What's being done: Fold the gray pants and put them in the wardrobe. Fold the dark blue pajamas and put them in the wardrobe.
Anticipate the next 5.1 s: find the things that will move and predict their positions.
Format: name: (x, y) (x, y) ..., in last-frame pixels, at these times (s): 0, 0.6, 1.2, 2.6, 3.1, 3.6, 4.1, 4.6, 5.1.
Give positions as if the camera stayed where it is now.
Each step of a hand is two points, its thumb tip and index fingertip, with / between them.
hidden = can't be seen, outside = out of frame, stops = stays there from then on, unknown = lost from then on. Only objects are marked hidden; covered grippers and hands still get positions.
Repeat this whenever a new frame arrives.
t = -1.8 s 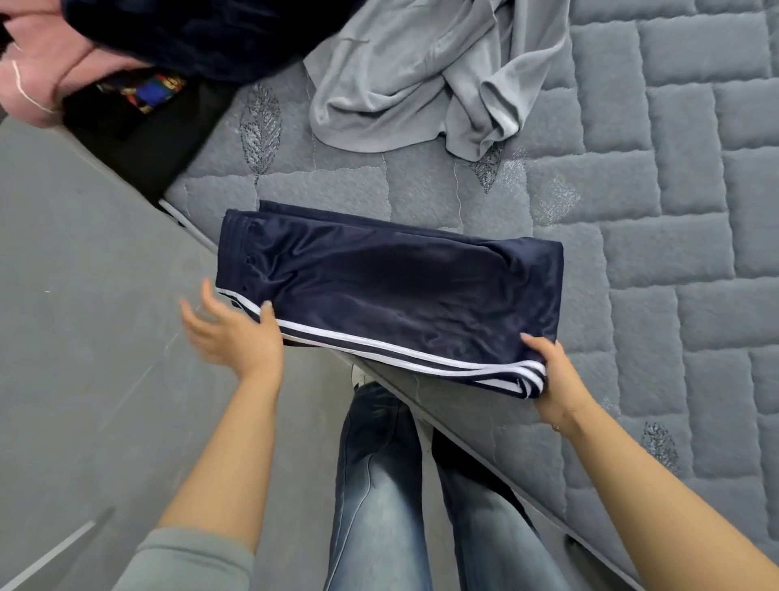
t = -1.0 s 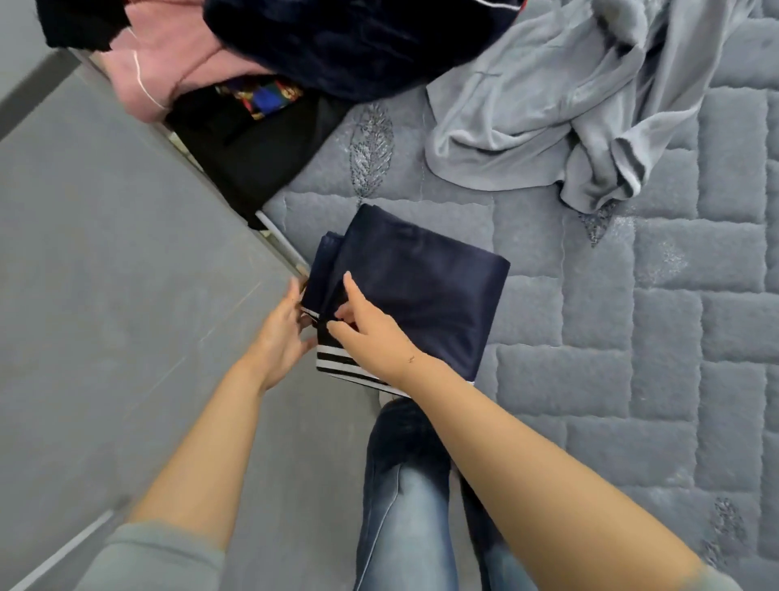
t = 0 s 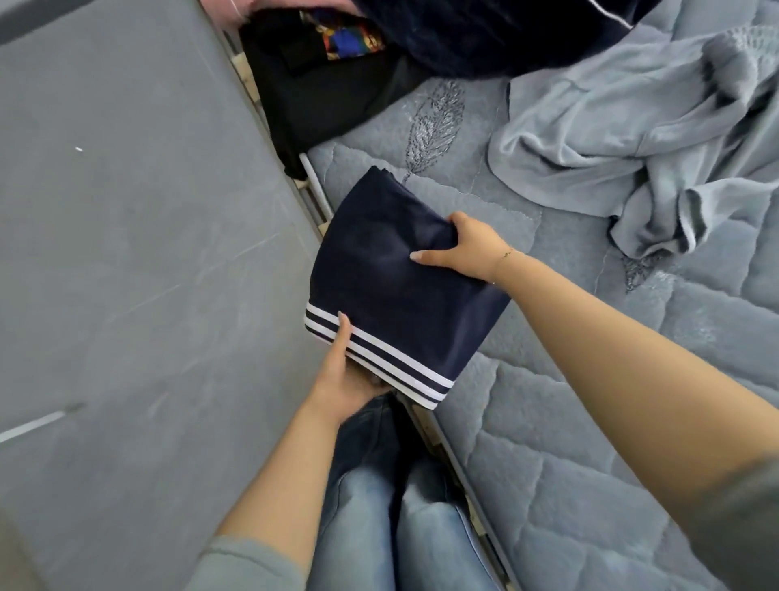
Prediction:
navy track pants with white stripes: (396, 292) (253, 406) hidden hidden hidden hidden hidden hidden hidden
left hand: (350, 310)/(387, 320) (164, 429)/(215, 397) unknown
right hand: (410, 258)/(443, 235) (218, 385)/(254, 344) unknown

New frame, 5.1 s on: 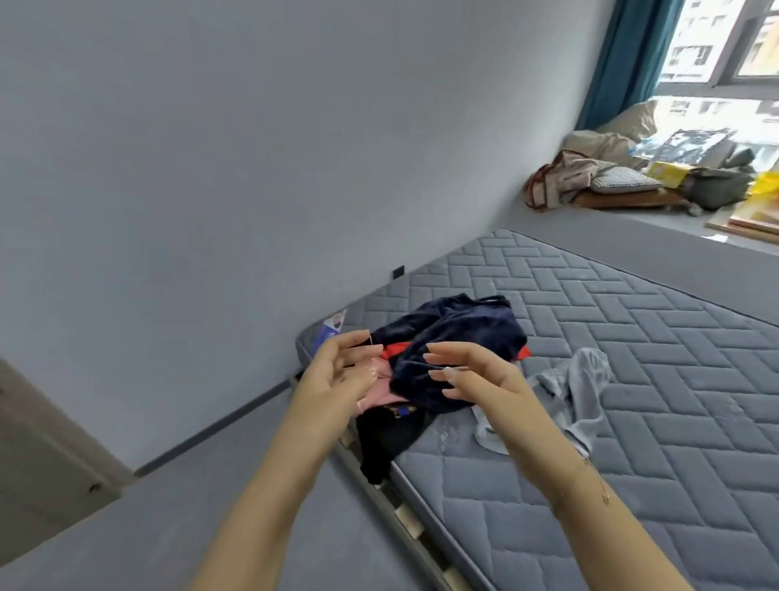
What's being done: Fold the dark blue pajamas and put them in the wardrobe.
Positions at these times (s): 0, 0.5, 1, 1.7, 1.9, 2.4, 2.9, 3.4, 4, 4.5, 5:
gray short pants: (566, 396) (566, 396) (545, 402) (567, 480) (567, 491) (565, 501) (566, 509) (577, 510) (750, 466) outside (749, 517)
left hand: (372, 368)/(377, 334) (499, 386)/(504, 373) (521, 446)/(518, 426) (531, 558)/(527, 555) (537, 517)/(520, 503) (525, 476)/(522, 477) (542, 462)/(532, 464) (551, 453)/(547, 458) (728, 339)/(725, 335) (683, 348)/(728, 357) (701, 373)/(697, 356)
right hand: (446, 373)/(426, 352) (544, 395)/(537, 385) (549, 444)/(573, 436) outside (647, 590)/(658, 582) (599, 480)/(581, 461) (597, 485)/(598, 484) (619, 508)/(646, 538) outside outside outside

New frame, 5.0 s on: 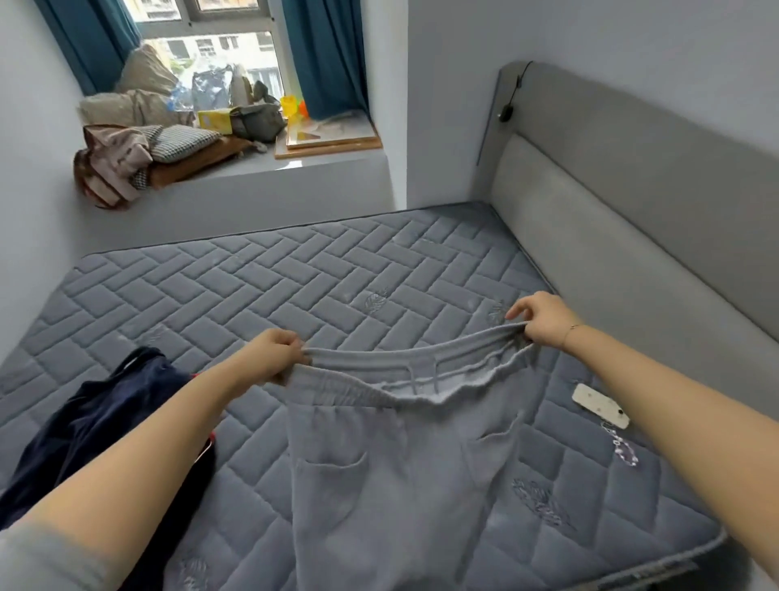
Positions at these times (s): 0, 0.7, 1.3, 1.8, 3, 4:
gray short pants: (408, 457) (356, 369) (348, 475) (351, 467) (333, 456) (309, 448)
left hand: (310, 362)/(291, 360) (244, 420)/(235, 420) outside/(238, 571) (410, 579)/(396, 549) (319, 527)/(328, 519) (271, 517)/(263, 523)
right hand: (535, 329)/(509, 322) (457, 413)/(438, 408) outside (445, 484)/(453, 472) (370, 386)/(366, 388) (316, 520)/(338, 513)

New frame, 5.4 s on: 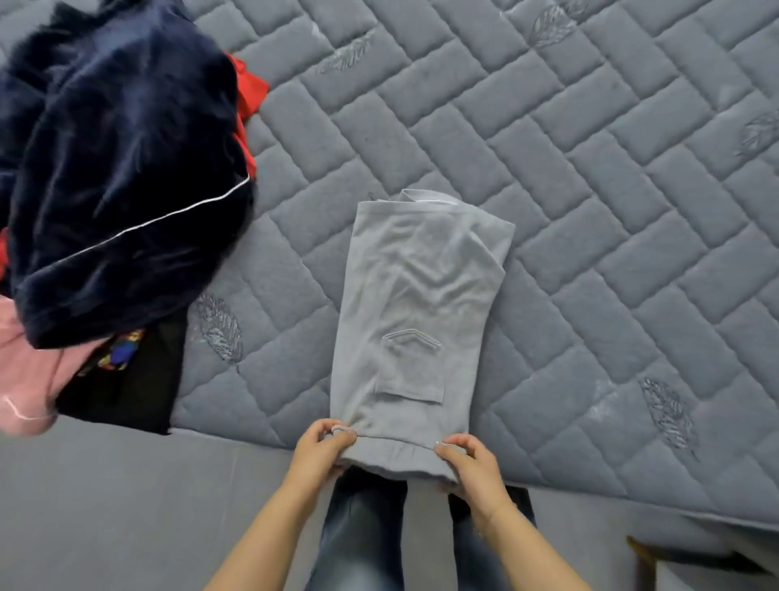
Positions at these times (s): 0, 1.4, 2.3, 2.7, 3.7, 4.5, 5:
gray short pants: (414, 329) (419, 347) hidden hidden hidden hidden hidden
left hand: (354, 436)/(350, 435) (376, 348)/(385, 346) unknown
right hand: (434, 452)/(441, 453) (456, 315)/(448, 302) unknown

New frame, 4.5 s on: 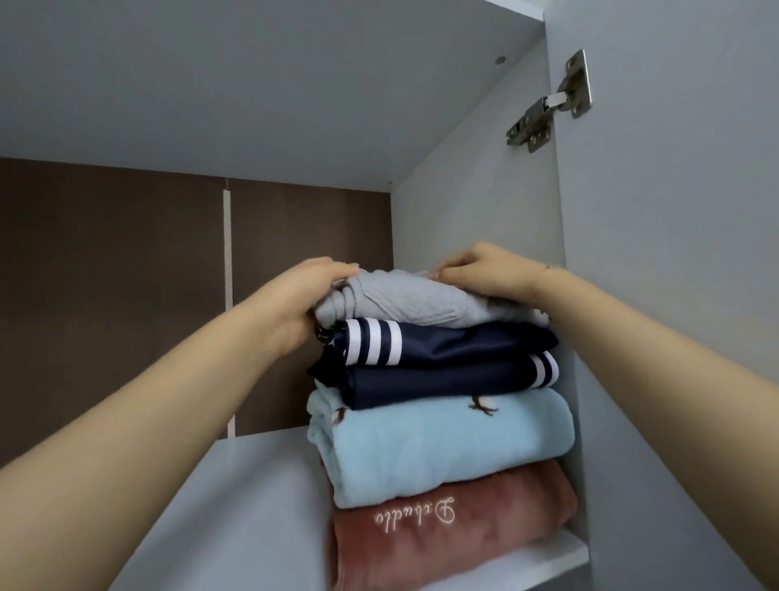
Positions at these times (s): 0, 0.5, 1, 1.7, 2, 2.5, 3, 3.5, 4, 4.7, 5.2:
gray short pants: (414, 301) (359, 417) hidden hidden hidden hidden hidden hidden hidden hidden hidden
left hand: (360, 276)/(362, 270) outside/(519, 544) unknown
right hand: (432, 276)/(424, 283) outside unknown

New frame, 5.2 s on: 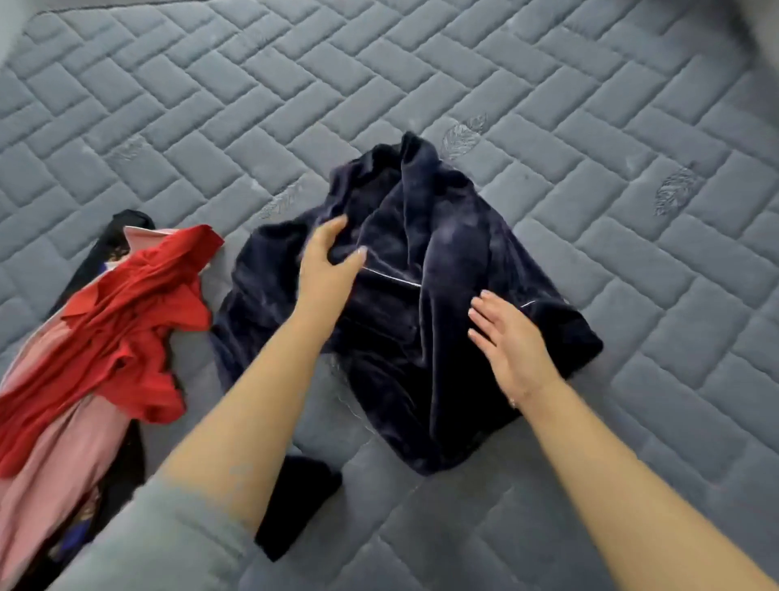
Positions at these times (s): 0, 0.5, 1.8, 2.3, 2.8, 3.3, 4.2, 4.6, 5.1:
dark blue velvet pajama top: (420, 292) (415, 296) (411, 365) (430, 353) (411, 368) (428, 405) (444, 407) (479, 402) (487, 383)
left hand: (362, 254)/(346, 227) (391, 390)/(376, 383) (292, 587)/(295, 572) (306, 410)/(287, 418) (229, 448)/(216, 434) (270, 538)/(282, 525) (393, 432)/(389, 416) (489, 312)/(475, 299) (510, 305)/(490, 272)
right hand: (489, 307)/(480, 292) (426, 420)/(454, 427) (406, 523)/(416, 513) (500, 472)/(498, 470) (565, 437)/(578, 408) (555, 544)/(548, 547) (537, 465)/(537, 451) (590, 301)/(589, 319) (623, 233)/(643, 227)

